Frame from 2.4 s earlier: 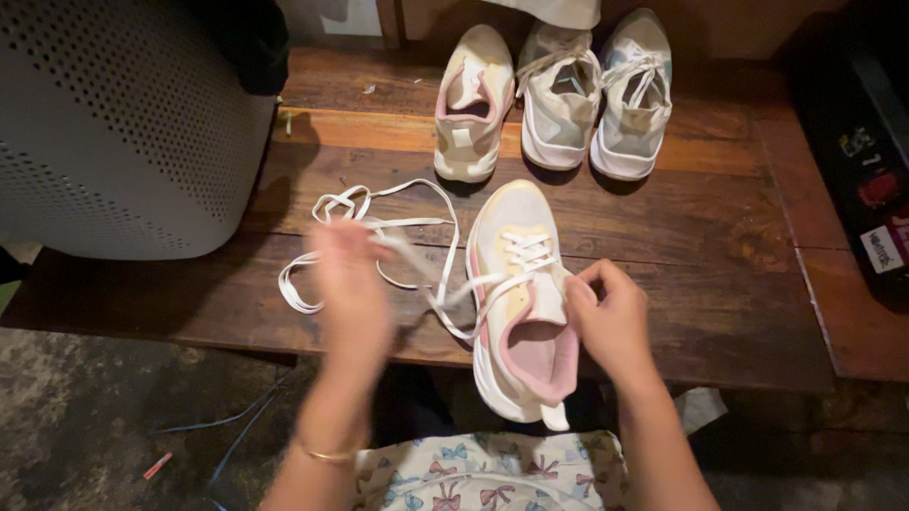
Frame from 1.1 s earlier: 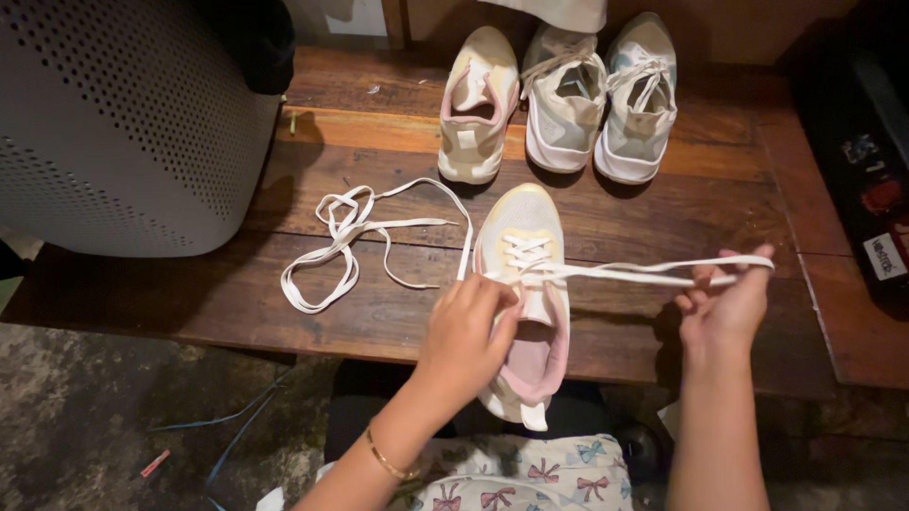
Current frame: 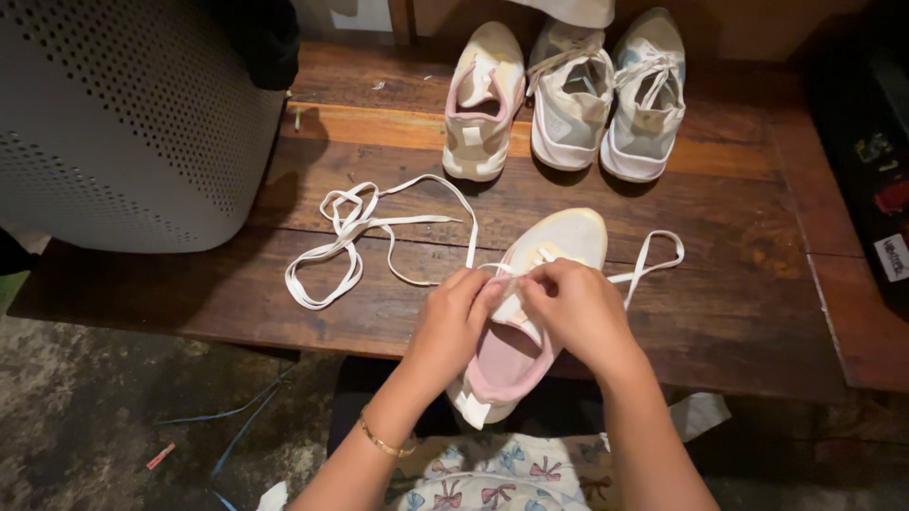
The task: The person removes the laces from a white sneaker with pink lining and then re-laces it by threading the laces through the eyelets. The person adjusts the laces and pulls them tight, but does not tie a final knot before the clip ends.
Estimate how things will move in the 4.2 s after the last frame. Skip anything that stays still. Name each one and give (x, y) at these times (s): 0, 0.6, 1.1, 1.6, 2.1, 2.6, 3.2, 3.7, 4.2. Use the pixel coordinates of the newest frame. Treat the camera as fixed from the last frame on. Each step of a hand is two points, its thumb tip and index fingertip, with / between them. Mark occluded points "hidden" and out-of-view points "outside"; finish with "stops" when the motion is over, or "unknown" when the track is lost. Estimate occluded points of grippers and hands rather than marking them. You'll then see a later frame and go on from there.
white shoelace: (518, 273) (568, 276) (529, 268) (578, 270) (587, 284) (543, 266) (607, 287) (571, 277) (539, 246)
left hand: (495, 287)/(493, 280) (512, 288)/(501, 283) (508, 295)/(498, 289) (501, 285)/(492, 281) (501, 284)/(497, 279) (503, 284)/(499, 281) (496, 280)/(487, 277) (525, 293)/(515, 259) (373, 217)/(387, 222)
right hand: (523, 287)/(530, 283) (603, 274)/(590, 274) (528, 291)/(534, 284) (618, 259)/(637, 231) (680, 296)/(671, 304) (525, 285)/(534, 275) (671, 282)/(673, 273) (561, 274)/(566, 267) (651, 243)/(655, 243)

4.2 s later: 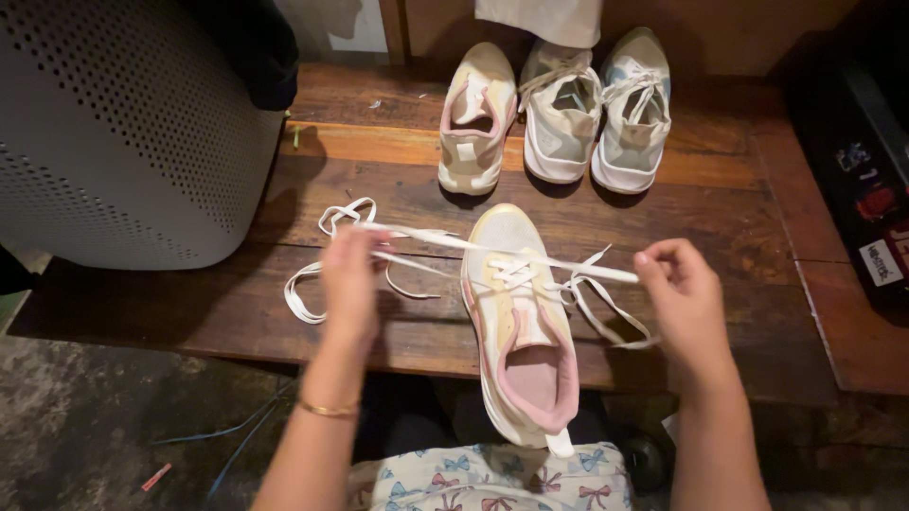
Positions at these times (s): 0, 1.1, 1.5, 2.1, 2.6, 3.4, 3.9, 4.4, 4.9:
white shoelace: (528, 261) (527, 288) (531, 280) (533, 287) (533, 290) (530, 288) (458, 277) (494, 285) (444, 287)
left hand: (368, 236)/(381, 240) (538, 299)/(532, 287) (525, 287)/(521, 278) (534, 295)/(521, 285) (522, 289)/(516, 280) (515, 304)/(504, 288) (402, 244)/(391, 234) (520, 299)/(507, 284) (368, 254)/(355, 255)
right hand: (636, 257)/(639, 257) (562, 303)/(577, 275) (560, 300)/(579, 275) (552, 314)/(561, 307) (553, 309)/(571, 308) (551, 318)/(566, 306) stops

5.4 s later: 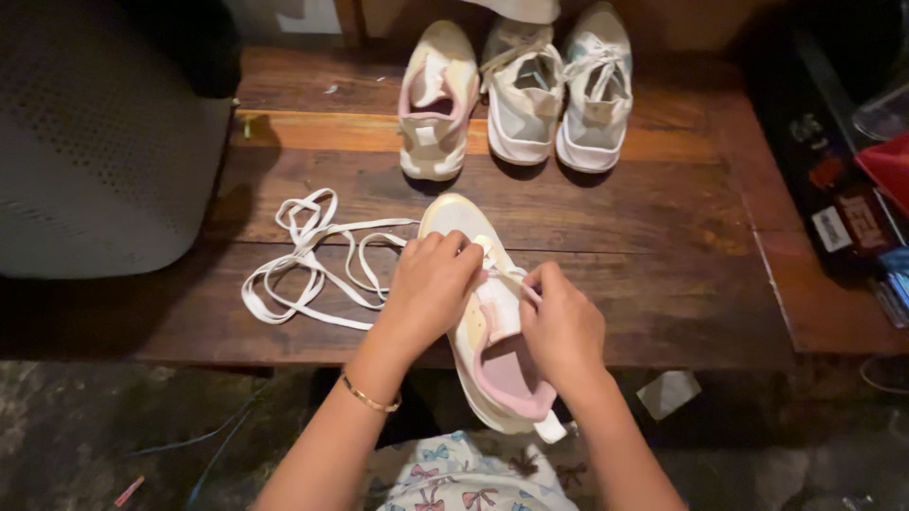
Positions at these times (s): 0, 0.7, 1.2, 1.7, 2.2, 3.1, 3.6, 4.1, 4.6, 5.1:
white sneaker with pink lining: (489, 312) (477, 315) (470, 329) (533, 269) (502, 302) (504, 319) stops
white shoelace: (412, 277) (433, 275) (427, 282) (438, 272) (449, 278) (549, 266) (499, 268) (510, 268) (529, 277) (504, 264)
left hand: (487, 279)/(479, 265) (396, 246)/(393, 264) (382, 256)/(391, 272) (381, 241)/(375, 252) (509, 331)/(470, 303) (472, 315)/(470, 296) (474, 319)/(475, 297) (491, 296)/(473, 292) (470, 282)/(456, 288) (479, 291)/(468, 289)
right hand: (528, 295)/(534, 284) (503, 283)/(524, 294) (504, 287)/(521, 300) (575, 264)/(591, 276) (535, 300)/(536, 275) (658, 236)/(676, 228) (529, 260)/(523, 250) (500, 290)/(508, 280) (587, 277)/(575, 277) (494, 284)/(502, 277)

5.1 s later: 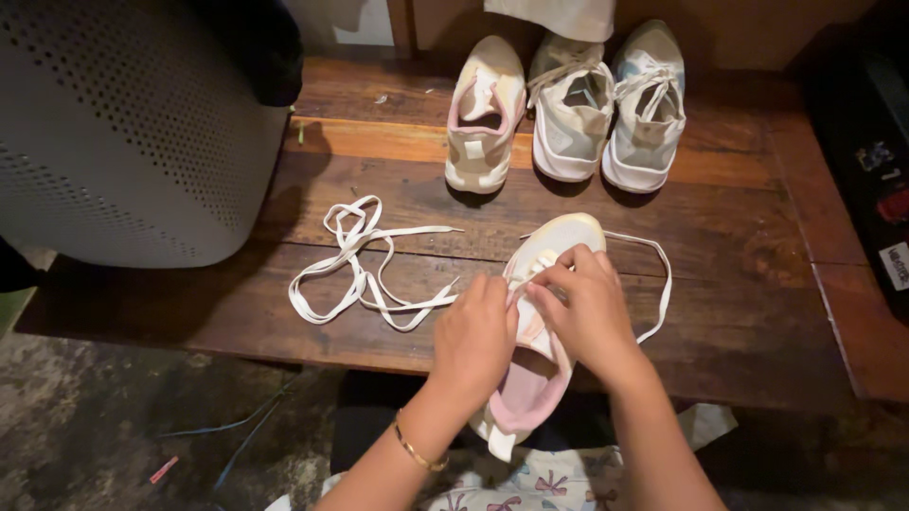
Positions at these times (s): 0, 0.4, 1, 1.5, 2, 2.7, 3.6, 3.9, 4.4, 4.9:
white sneaker with pink lining: (537, 332) (534, 328) (537, 326) (532, 329) (532, 329) (527, 316) (516, 326) stops
white shoelace: (540, 275) (586, 270) (589, 291) (534, 269) (573, 283) (609, 305) (549, 310) (490, 294) (495, 277) (420, 287)
left hand: (514, 301)/(503, 299) (510, 300)/(499, 292) (508, 298)/(495, 294) (508, 297)/(496, 298) (505, 295)/(493, 299) (493, 295)/(483, 275) (483, 308)/(487, 301) (340, 251)/(341, 259) (454, 290)/(454, 284) (520, 274)/(518, 268)
right hand: (529, 295)/(536, 288) (670, 266)/(682, 251) (670, 306)/(671, 316) (526, 296)/(532, 286) (576, 292)/(578, 275) (652, 299)/(657, 312) (591, 301)/(583, 293) (617, 292)/(617, 298) (571, 299)/(565, 289) (527, 297)/(547, 276)

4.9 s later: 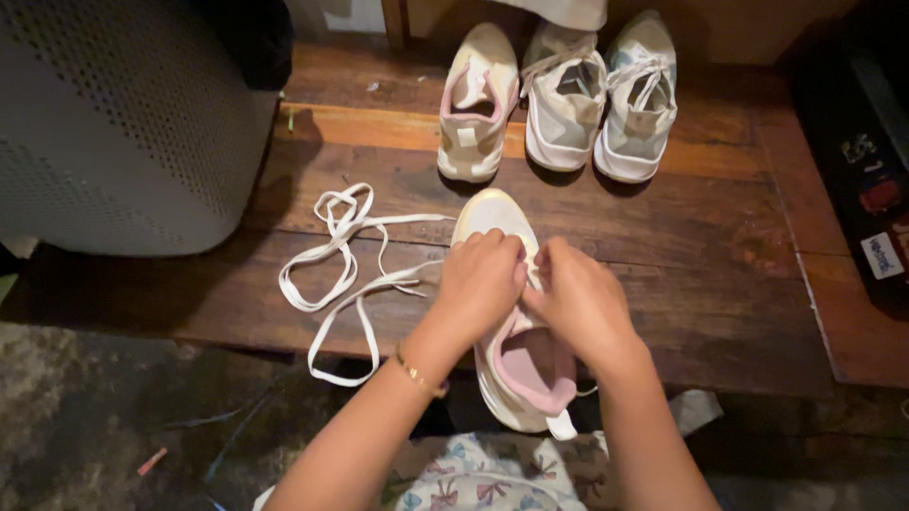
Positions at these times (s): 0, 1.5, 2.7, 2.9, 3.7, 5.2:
white shoelace: (419, 275) (469, 255) (443, 261) (450, 266) (443, 268) (426, 270)
left hand: (520, 264)/(517, 258) (441, 223)/(446, 219) (407, 230)/(392, 215) (500, 258)/(497, 244) (401, 215)/(393, 204) (506, 283)/(501, 275)
right hand: (526, 287)/(546, 266) (554, 291)/(556, 279) (552, 291)/(554, 282) (554, 291)/(555, 282) (550, 291)/(551, 280) (551, 283)/(557, 277)

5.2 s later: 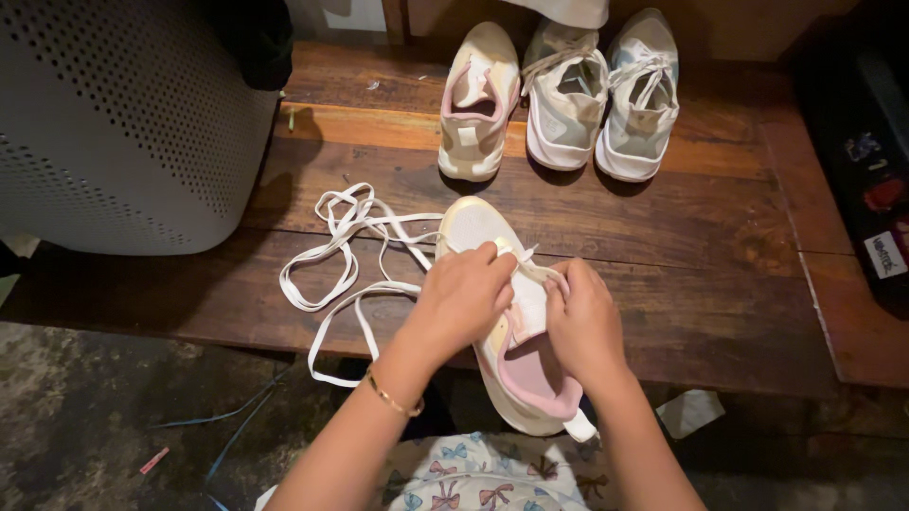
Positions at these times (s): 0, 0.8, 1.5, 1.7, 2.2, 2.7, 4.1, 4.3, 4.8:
white shoelace: (423, 270) (406, 290) (504, 260) (549, 268) (503, 261) (539, 270) (504, 253) (537, 255) (542, 250)
left hand: (504, 283)/(499, 274) (500, 323)/(467, 292) (497, 320)/(479, 298) (489, 316)/(479, 295) (487, 292)/(476, 288) (473, 285)/(462, 283) (480, 290)/(478, 272) (481, 290)/(475, 275) (489, 294)/(482, 276)
right hand: (549, 282)/(555, 277) (548, 295)/(550, 279) (678, 239)/(665, 244) (681, 268)/(684, 268) (514, 270)/(523, 255) (587, 264)/(576, 266) (511, 268)/(518, 260) (580, 272)/(585, 279) (522, 272)/(530, 259)

